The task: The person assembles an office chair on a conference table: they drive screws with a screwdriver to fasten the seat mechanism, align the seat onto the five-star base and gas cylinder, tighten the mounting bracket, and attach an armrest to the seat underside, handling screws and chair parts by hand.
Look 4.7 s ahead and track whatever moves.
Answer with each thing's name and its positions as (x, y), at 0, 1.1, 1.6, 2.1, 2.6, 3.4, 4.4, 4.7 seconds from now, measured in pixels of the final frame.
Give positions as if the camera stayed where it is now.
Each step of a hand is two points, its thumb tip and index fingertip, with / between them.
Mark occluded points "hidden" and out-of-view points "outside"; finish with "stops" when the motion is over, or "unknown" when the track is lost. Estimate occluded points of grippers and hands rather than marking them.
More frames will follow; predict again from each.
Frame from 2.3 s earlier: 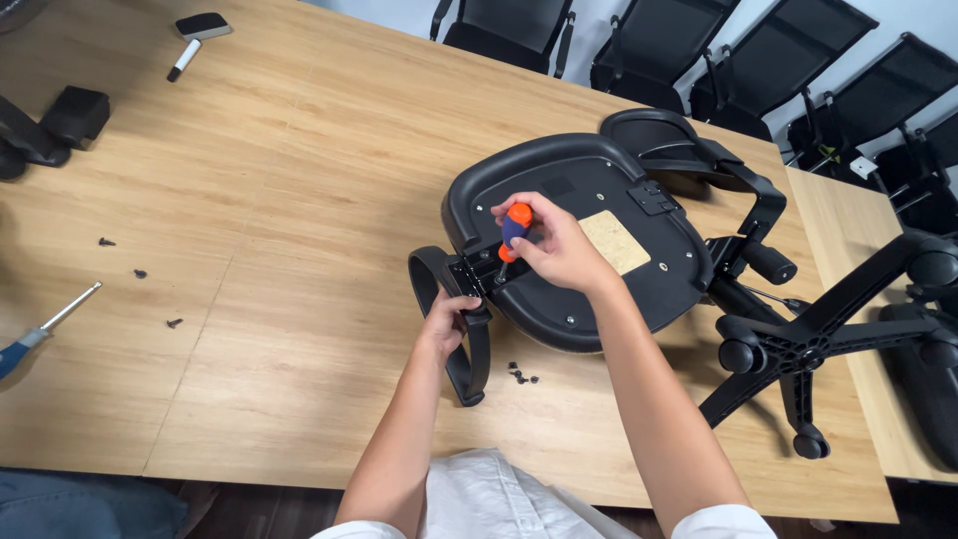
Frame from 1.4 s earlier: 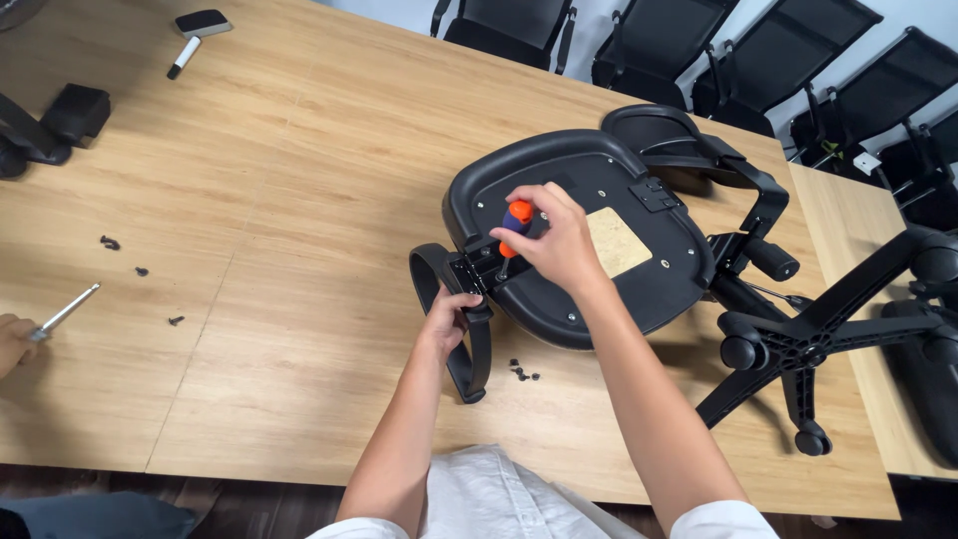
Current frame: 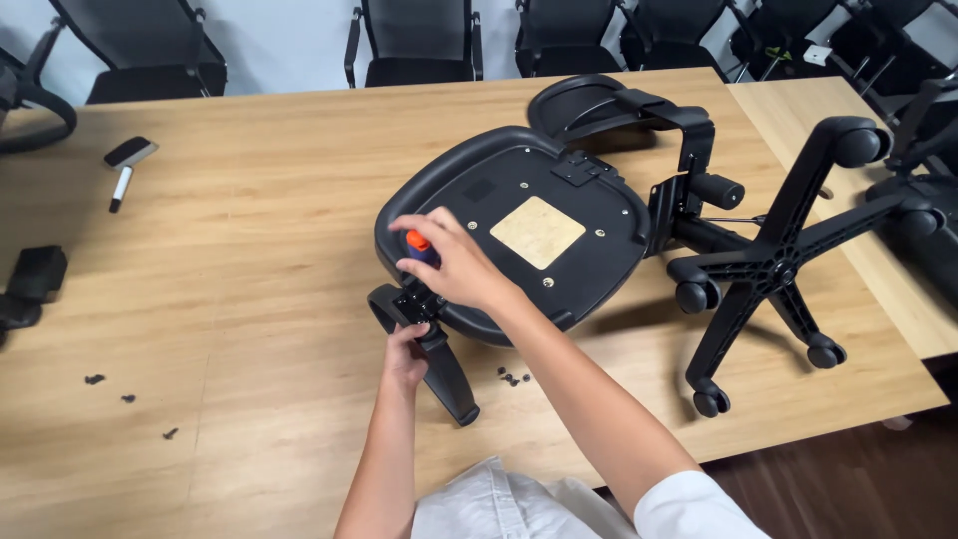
orange and blue screwdriver: (422, 255) (422, 273) (418, 272) (458, 246) (523, 229) (562, 220) (405, 178) (403, 175)
black chair seat with armrests: (513, 234) (516, 241) (514, 240) (507, 239) (492, 233) (481, 203) (506, 206) (503, 207)
left hand: (425, 328)/(420, 304) (425, 330)/(418, 309) (426, 330)/(415, 311) (421, 328)/(411, 311) (414, 320)/(403, 297) (369, 264)/(364, 259) (430, 243)/(404, 229) (428, 243)/(402, 228)
right hand: (401, 267)/(393, 228) (412, 273)/(398, 235) (404, 272)/(403, 241) (436, 220)/(436, 208) (499, 223)/(522, 222) (538, 222)/(551, 212) (392, 177)/(382, 154) (392, 167)/(382, 147)

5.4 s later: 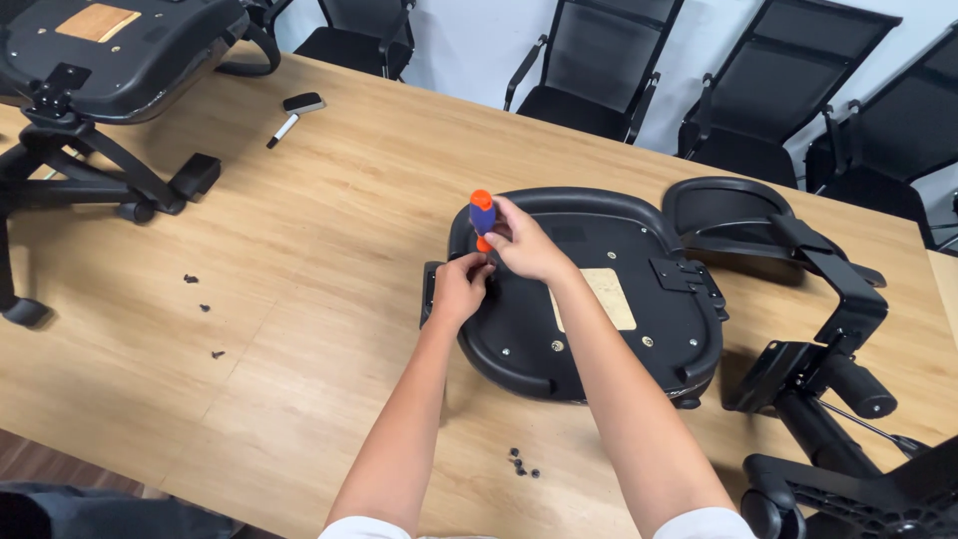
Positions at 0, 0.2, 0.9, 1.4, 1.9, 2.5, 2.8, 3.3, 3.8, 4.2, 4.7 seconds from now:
orange and blue screwdriver: (482, 225) (483, 222) (495, 218) (490, 217) (535, 217) (634, 274) (629, 307) (610, 315) (604, 321) (657, 402) (605, 430)
black chair seat with armrests: (587, 293) (587, 293) (584, 293) (583, 289) (577, 290) (564, 284) (560, 284) (554, 289) (555, 293) (559, 288) (583, 281)
left hand: (488, 263)/(487, 258) (488, 266)/(491, 261) (491, 264)/(494, 256) (494, 260)/(494, 250) (515, 274)/(503, 272) (485, 315)/(477, 294) (476, 314)/(473, 298) (473, 316)/(470, 303) (469, 318)/(443, 319) (486, 326)/(444, 305) (494, 314)/(457, 294)
right hand: (484, 234)/(478, 202) (486, 232)/(481, 206) (489, 238)/(494, 218) (491, 234)/(492, 212) (523, 230)/(529, 206) (633, 267)/(625, 267) (628, 298)/(620, 296) (606, 309)/(602, 310) (594, 322)/(597, 316) (651, 400)/(654, 393) (620, 435)/(618, 428)

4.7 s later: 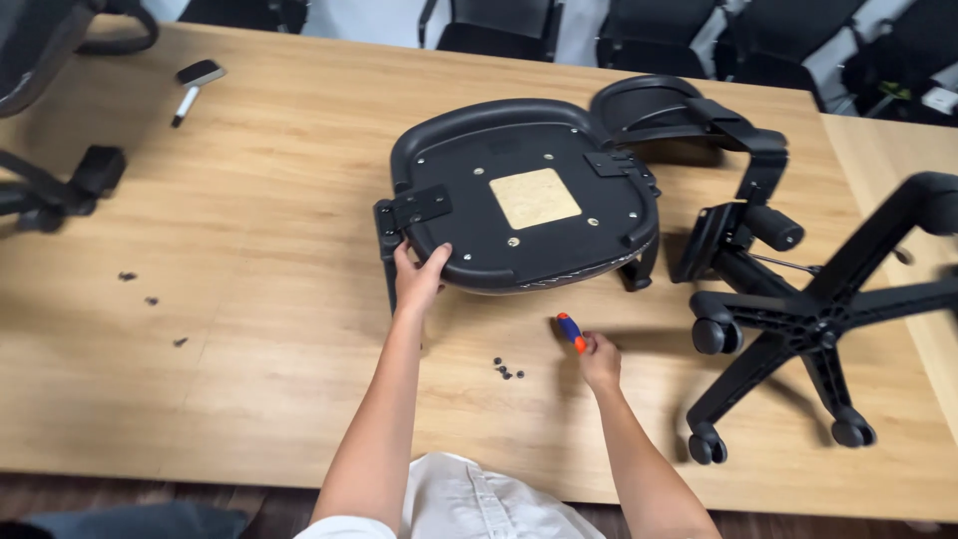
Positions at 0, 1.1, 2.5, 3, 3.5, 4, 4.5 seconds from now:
orange and blue screwdriver: (575, 337) (574, 356) stops
black chair seat with armrests: (524, 196) (532, 199) (527, 149) (501, 53) (496, 140) (486, 190) (493, 178)
left hand: (447, 246)/(407, 239) (521, 260)/(499, 255) (588, 128)/(588, 147) (581, 111)/(547, 121) (478, 178)/(459, 139) (487, 181)/(483, 149) (500, 145)/(505, 115)
right hand: (589, 337)/(586, 333) (572, 308)/(577, 301) (462, 179)/(459, 168) (459, 18)/outside (527, 47)/(528, 60) (571, 95)/(576, 115) (605, 98)/(600, 141)

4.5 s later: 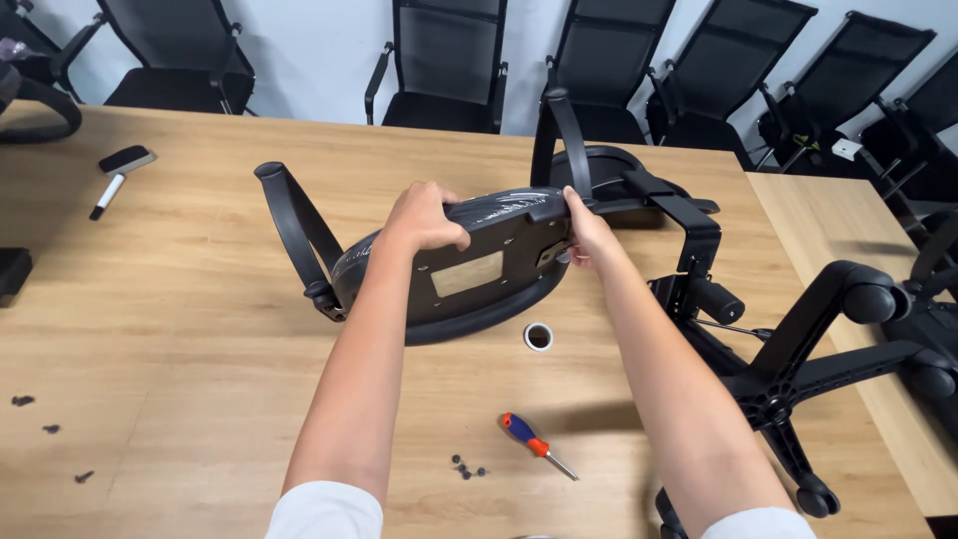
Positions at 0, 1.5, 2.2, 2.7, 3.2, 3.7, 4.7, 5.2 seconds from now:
black chair seat with armrests: (457, 266) (466, 240) (434, 251) stops
five-star wheeled chair base with backrest: (763, 392) (763, 392) (763, 392) (763, 392) (773, 424) (779, 411) (793, 447) (850, 493)
left hand: (460, 246)/(465, 211) (460, 213)/(440, 156) (668, 329)/(649, 328) (736, 384)/(701, 363) (733, 446)/(707, 395) (725, 401)/(688, 375) (883, 377)/(846, 369) outside
right hand: (566, 185)/(564, 225) (574, 240)/(580, 211) (675, 301)/(678, 277) (723, 318)/(724, 294) (783, 345)/(804, 356) (790, 345)/(773, 324) (730, 266)/(717, 263) (793, 264)/(778, 264)

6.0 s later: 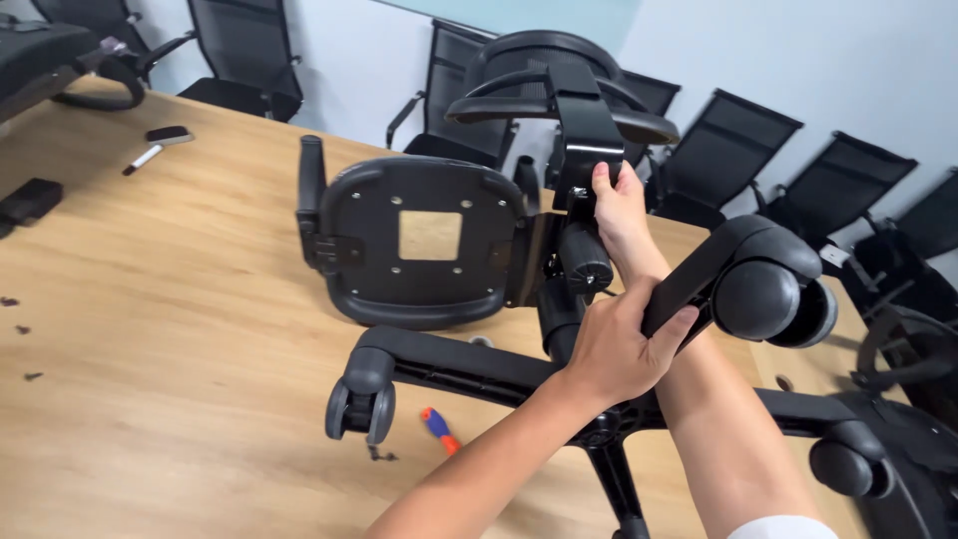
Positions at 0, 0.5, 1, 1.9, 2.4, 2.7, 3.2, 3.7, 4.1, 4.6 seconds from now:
five-star wheeled chair base with backrest: (591, 404) (463, 342) (436, 309) (429, 294) (442, 313) (447, 316) (454, 320) (453, 330) (457, 323) (477, 318)
left hand: (694, 312)/(669, 304) (499, 213)/(496, 225) (463, 189)/(464, 208) (456, 193)/(457, 201) (461, 213)/(460, 219) (464, 225)/(457, 229) (472, 284)/(441, 241) (427, 426)/(432, 424) (416, 434)/(419, 435) (498, 342)/(500, 343)
right hand: (598, 163)/(589, 161) (462, 138)/(455, 137) (443, 153)/(437, 151) (465, 246)/(456, 219) (428, 280)/(447, 247) (430, 283)/(441, 264) (439, 281)/(455, 266) (450, 305)/(471, 270) (468, 316)/(490, 275) (512, 303)/(506, 296)

